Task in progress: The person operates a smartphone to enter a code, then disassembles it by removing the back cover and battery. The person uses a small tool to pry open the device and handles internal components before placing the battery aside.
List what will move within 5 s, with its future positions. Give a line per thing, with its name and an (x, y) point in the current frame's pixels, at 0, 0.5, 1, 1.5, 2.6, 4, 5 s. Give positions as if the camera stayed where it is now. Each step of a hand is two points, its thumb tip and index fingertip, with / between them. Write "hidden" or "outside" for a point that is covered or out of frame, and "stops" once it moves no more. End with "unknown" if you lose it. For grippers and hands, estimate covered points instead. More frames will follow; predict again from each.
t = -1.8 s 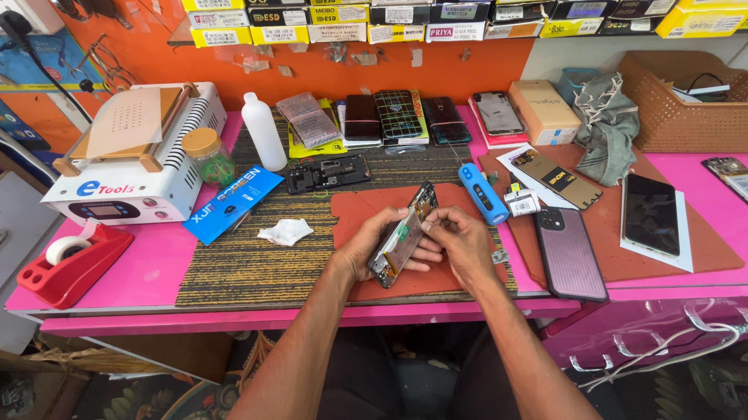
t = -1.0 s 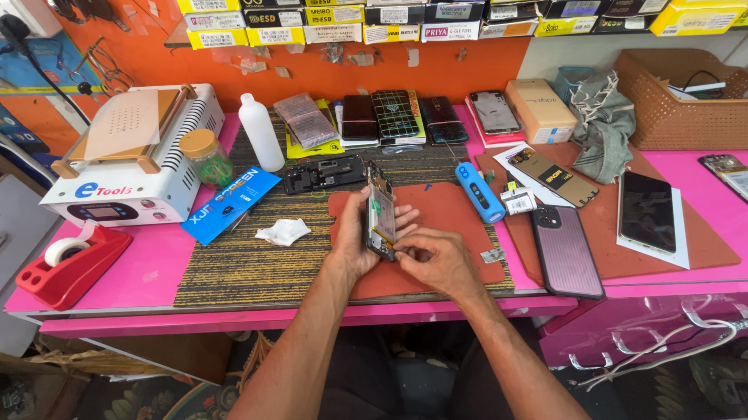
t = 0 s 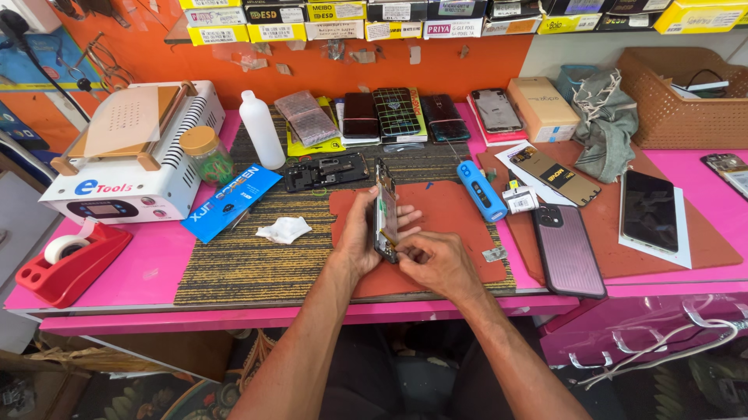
opened smartphone body: (386, 211) (386, 212) (377, 211) (375, 207) (396, 196) (423, 211) (418, 205)
phone display panel with silver back: (379, 213) (379, 214) (366, 216) (367, 214) (374, 215) (378, 224) (412, 274)
left hand: (370, 187)/(400, 198) (371, 188)/(400, 198) (358, 190)/(391, 190) (360, 188)/(383, 181) (371, 216)/(386, 183) (372, 214)/(401, 191) (398, 208)/(403, 211)
right hand: (401, 258)/(400, 247) (399, 260)/(398, 249) (403, 251)/(399, 236) (392, 247)/(398, 222) (417, 232)/(422, 202) (433, 247)/(441, 214) (426, 236)/(422, 238)

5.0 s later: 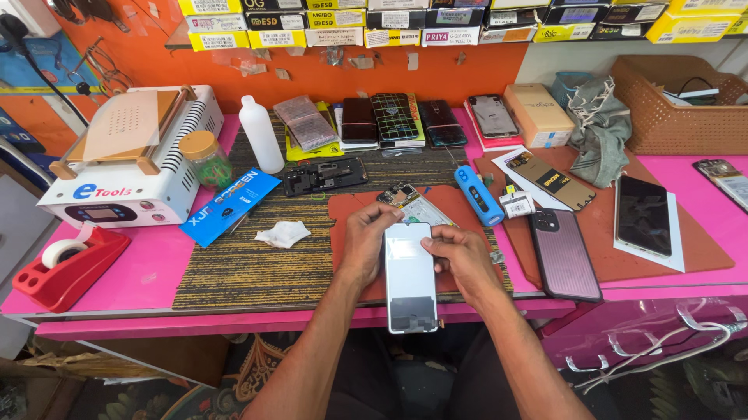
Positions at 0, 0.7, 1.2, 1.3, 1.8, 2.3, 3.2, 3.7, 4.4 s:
opened smartphone body: (417, 210) (417, 210) (417, 210) (417, 210) (417, 210) (413, 213) (403, 244) stops
phone display panel with silver back: (410, 278) (413, 271) (408, 272) (408, 272) (398, 256) (331, 207) (322, 195) (327, 196) (334, 200)
left hand: (397, 213)/(402, 215) (416, 229)/(417, 226) (403, 217)/(411, 214) (404, 217)/(410, 215) (381, 211)/(382, 208) (284, 181)/(285, 182) (274, 186)/(274, 187) (291, 194)/(282, 195) (311, 215)/(303, 198)
right hand: (425, 241)/(421, 242) (430, 237)/(426, 233) (427, 236)/(424, 235) (426, 237)/(423, 234) (432, 230)/(443, 216) (420, 238)/(434, 202) (417, 269)/(413, 256) (419, 271)/(418, 263) (425, 269)/(424, 260)

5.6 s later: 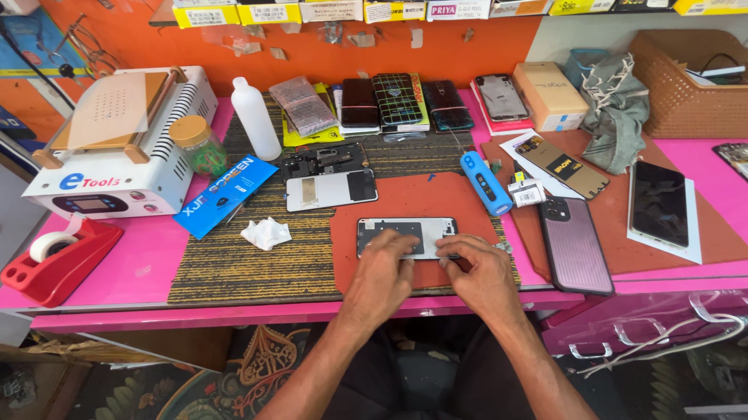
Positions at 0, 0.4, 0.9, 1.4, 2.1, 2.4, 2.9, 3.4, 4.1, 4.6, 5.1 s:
opened smartphone body: (407, 238) (407, 237) (411, 237) (408, 238) (412, 238) (412, 237) (411, 238) (416, 238) (422, 237) (427, 237) (409, 236)
left hand: (403, 260)/(415, 240) (410, 258)/(411, 260) (402, 263)/(407, 258) (428, 274)/(431, 255) (425, 265)/(427, 257) (419, 259)/(422, 256) (367, 222)/(357, 219) (401, 216)/(385, 209) (438, 215)/(425, 211) (436, 215)/(424, 213) (412, 256)/(413, 255)
right hand: (444, 261)/(441, 254) (442, 261)/(440, 254) (444, 260)/(442, 254) (444, 261)/(442, 253) (444, 261)/(442, 252) (446, 260)/(442, 251) (444, 260)/(443, 252) (444, 260)/(443, 253) (445, 258)/(444, 250) (447, 258)/(444, 251) (531, 214)/(533, 184)

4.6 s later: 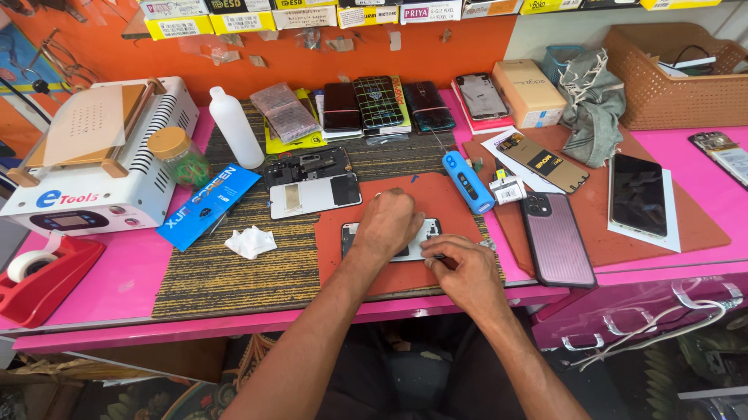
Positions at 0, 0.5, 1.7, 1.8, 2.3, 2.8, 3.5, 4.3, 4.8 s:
opened smartphone body: (394, 241) (361, 245) stops
glue tube with yellow and white label: (506, 187) (501, 191) (413, 253) (419, 260) (425, 256) (451, 235) (474, 220) (375, 218) (359, 227)
small black glue cap: hidden (493, 169) (382, 245) (384, 247) (393, 256) (388, 230) (382, 200) (376, 201) (376, 201)
left hand: (417, 217)/(405, 215) (392, 260)/(393, 258) (401, 256)/(401, 233) (409, 265)/(410, 240) (395, 252)/(397, 248) (410, 224)/(404, 230) (384, 208)/(377, 193) (315, 224)/(322, 215) (322, 223)/(324, 216)
right hand: (428, 259)/(426, 253) (509, 213)/(510, 183) (433, 240)/(417, 245) (434, 254)/(423, 248) (432, 255)/(424, 241) (452, 240)/(453, 225) (467, 226)/(473, 216) (368, 223)/(374, 204) (353, 231)/(361, 213)

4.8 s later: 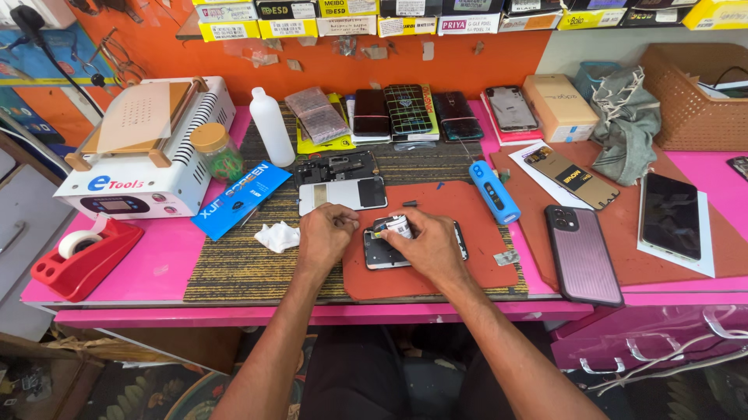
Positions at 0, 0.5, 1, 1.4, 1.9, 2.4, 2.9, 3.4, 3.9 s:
opened smartphone body: (404, 249) (404, 249) (404, 249) (404, 249) (404, 249) (404, 249) (404, 249) (403, 246) (405, 219)
glue tube with yellow and white label: (390, 229) (392, 230) (391, 232) (390, 231) (390, 232) (390, 235) (392, 237) (421, 225) (484, 198)
left hand: (353, 223)/(355, 217) (354, 223)/(355, 217) (354, 224)/(355, 217) (353, 224)/(356, 217) (353, 223)/(355, 218) (353, 223)/(355, 217) (353, 224)/(355, 218) (381, 252)/(363, 209) (375, 204)/(350, 173)
right hand: (384, 233)/(393, 215) (383, 235)/(392, 217) (381, 236)/(390, 220) (381, 237)/(391, 221) (382, 237)/(391, 221) (384, 240)/(388, 225) (386, 242)/(390, 227) (413, 226)/(421, 213) (481, 195)/(484, 187)

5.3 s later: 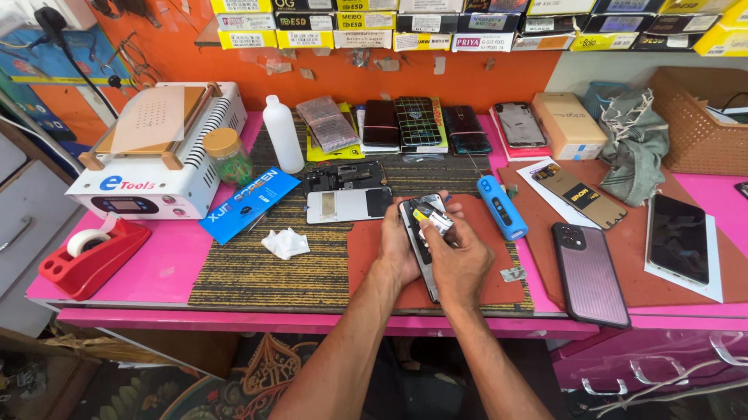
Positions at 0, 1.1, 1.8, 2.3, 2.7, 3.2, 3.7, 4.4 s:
glue tube with yellow and white label: (432, 217) (430, 217) (428, 220) (426, 221) (426, 223) (428, 226) (429, 230) (432, 239)
right hand: (426, 224)/(436, 216) (424, 223)/(435, 215) (422, 224)/(430, 214) (420, 225)/(429, 213) (421, 226)/(429, 216) (425, 227)/(434, 219) (426, 230)/(435, 222) (431, 240)/(438, 233)

